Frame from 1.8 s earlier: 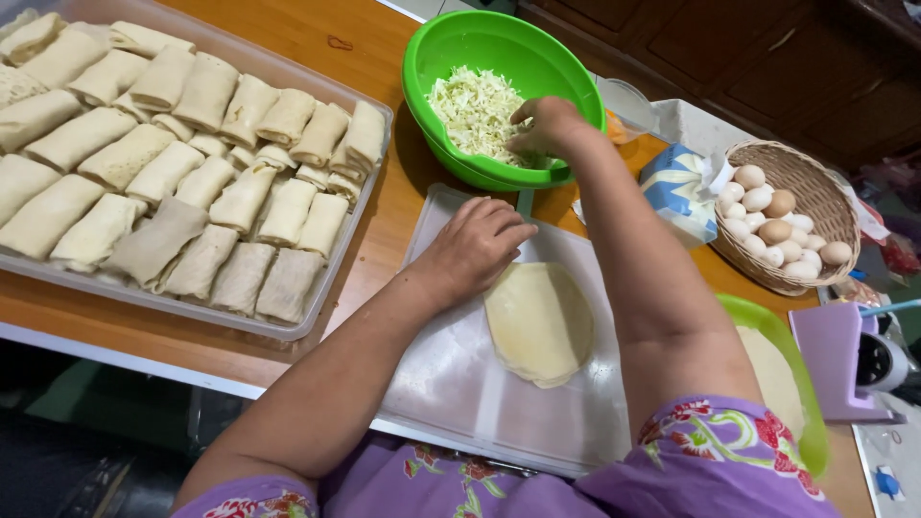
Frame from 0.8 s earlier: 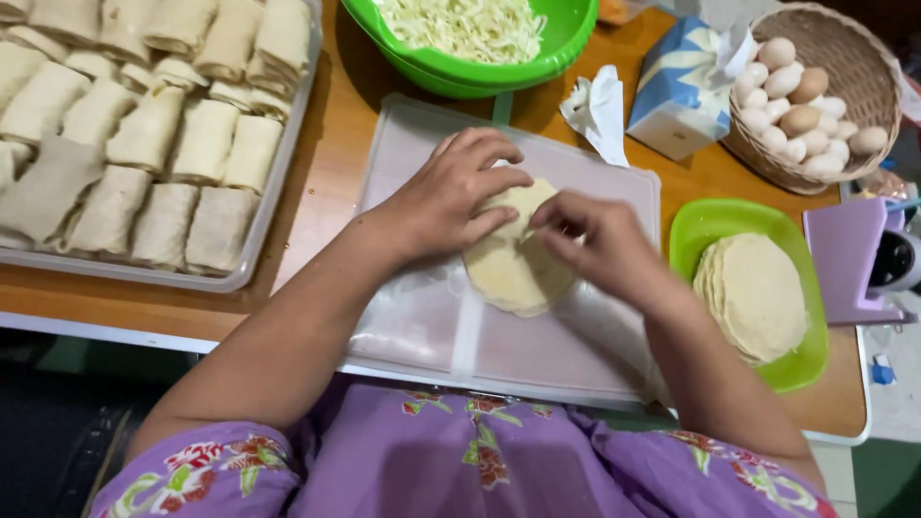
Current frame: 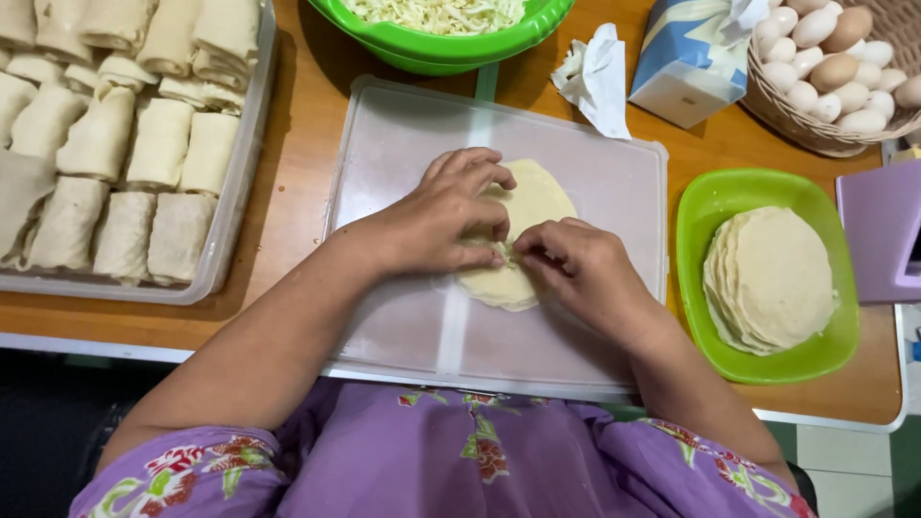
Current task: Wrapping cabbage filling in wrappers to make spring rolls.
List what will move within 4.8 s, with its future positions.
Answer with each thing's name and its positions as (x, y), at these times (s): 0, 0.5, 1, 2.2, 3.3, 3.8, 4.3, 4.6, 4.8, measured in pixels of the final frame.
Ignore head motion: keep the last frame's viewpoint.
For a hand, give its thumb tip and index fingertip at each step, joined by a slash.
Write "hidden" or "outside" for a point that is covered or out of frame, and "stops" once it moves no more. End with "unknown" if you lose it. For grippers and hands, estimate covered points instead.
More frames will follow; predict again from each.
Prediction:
pinch of shredded cabbage: (507, 255) (508, 257) (503, 254) (486, 267) (486, 267) (500, 272) stops
pinch of shredded cabbage: hidden hidden hidden (473, 5) (508, 246) hidden hidden hidden hidden
left hand: (493, 270)/(491, 240) (490, 253)/(485, 237) (486, 266)/(484, 238) (481, 226)/(497, 191) (484, 235)/(494, 201) (482, 276)/(481, 246) (484, 273)/(488, 249) stops
right hand: (530, 261)/(525, 244) (530, 265)/(536, 252) (525, 267)/(528, 254) (468, 21)/outside (528, 235)/(525, 228) (511, 263)/(507, 253) (532, 257)/(522, 242) (499, 330)/(502, 309) (496, 327)/(498, 309)

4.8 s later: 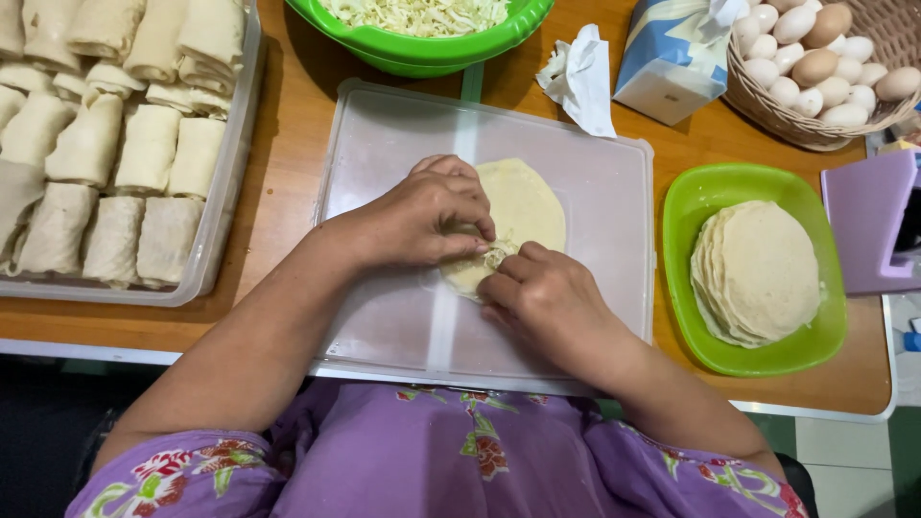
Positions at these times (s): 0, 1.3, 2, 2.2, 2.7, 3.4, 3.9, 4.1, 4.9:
round spring roll wrapper: (508, 230) (504, 214) (509, 215) (494, 207) (495, 209) (491, 206) (489, 196) (487, 193) (484, 190)
left hand: (479, 258)/(482, 242) (486, 243)/(485, 232) (485, 222)/(497, 207) (494, 259)/(518, 245) (506, 302)/(526, 257) (524, 290)/(533, 243) (517, 244)/(529, 196) (513, 233)/(529, 189) (516, 235)/(523, 195)
right hand: (490, 314)/(492, 297) (527, 252)/(530, 230) (523, 251)/(519, 236) (530, 248)/(529, 234) (552, 274)/(548, 245) (545, 251)/(545, 238) (537, 255)/(529, 231) (530, 251)/(523, 231) (520, 259)/(511, 231)

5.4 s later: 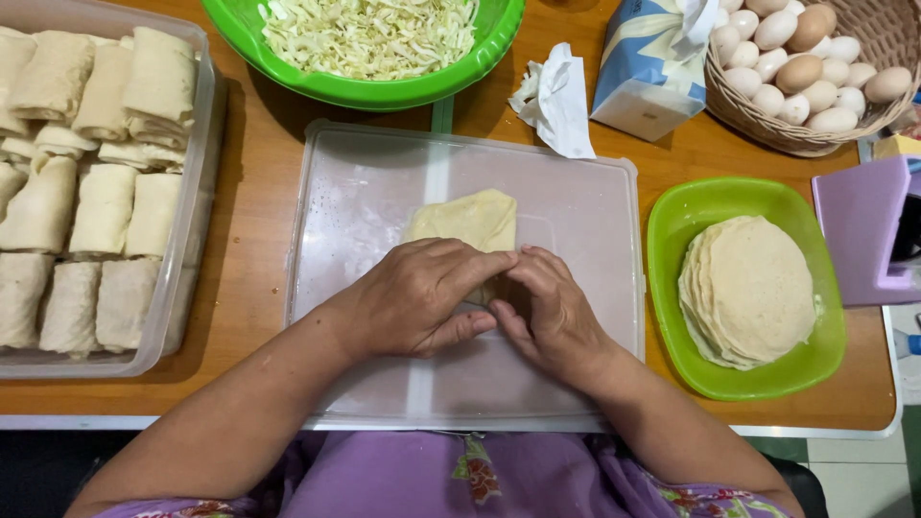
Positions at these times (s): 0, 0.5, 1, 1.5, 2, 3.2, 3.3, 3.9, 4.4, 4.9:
left hand: (495, 327)/(511, 255) (499, 350)/(492, 313) (498, 354)/(467, 316) (496, 356)/(468, 318) (495, 353)/(470, 313) (484, 329)/(472, 310) (475, 306)/(473, 290) (463, 203)/(465, 189) (473, 195)/(480, 165) (403, 234)/(379, 220)
right hand: (494, 304)/(509, 267) (500, 308)/(510, 261) (533, 238)/(515, 203) (503, 207)/(501, 201) (502, 193)/(506, 188) (489, 288)/(488, 274) (483, 294)/(483, 277) (469, 308)/(470, 283) (468, 313)/(470, 286) (464, 312)/(464, 278)

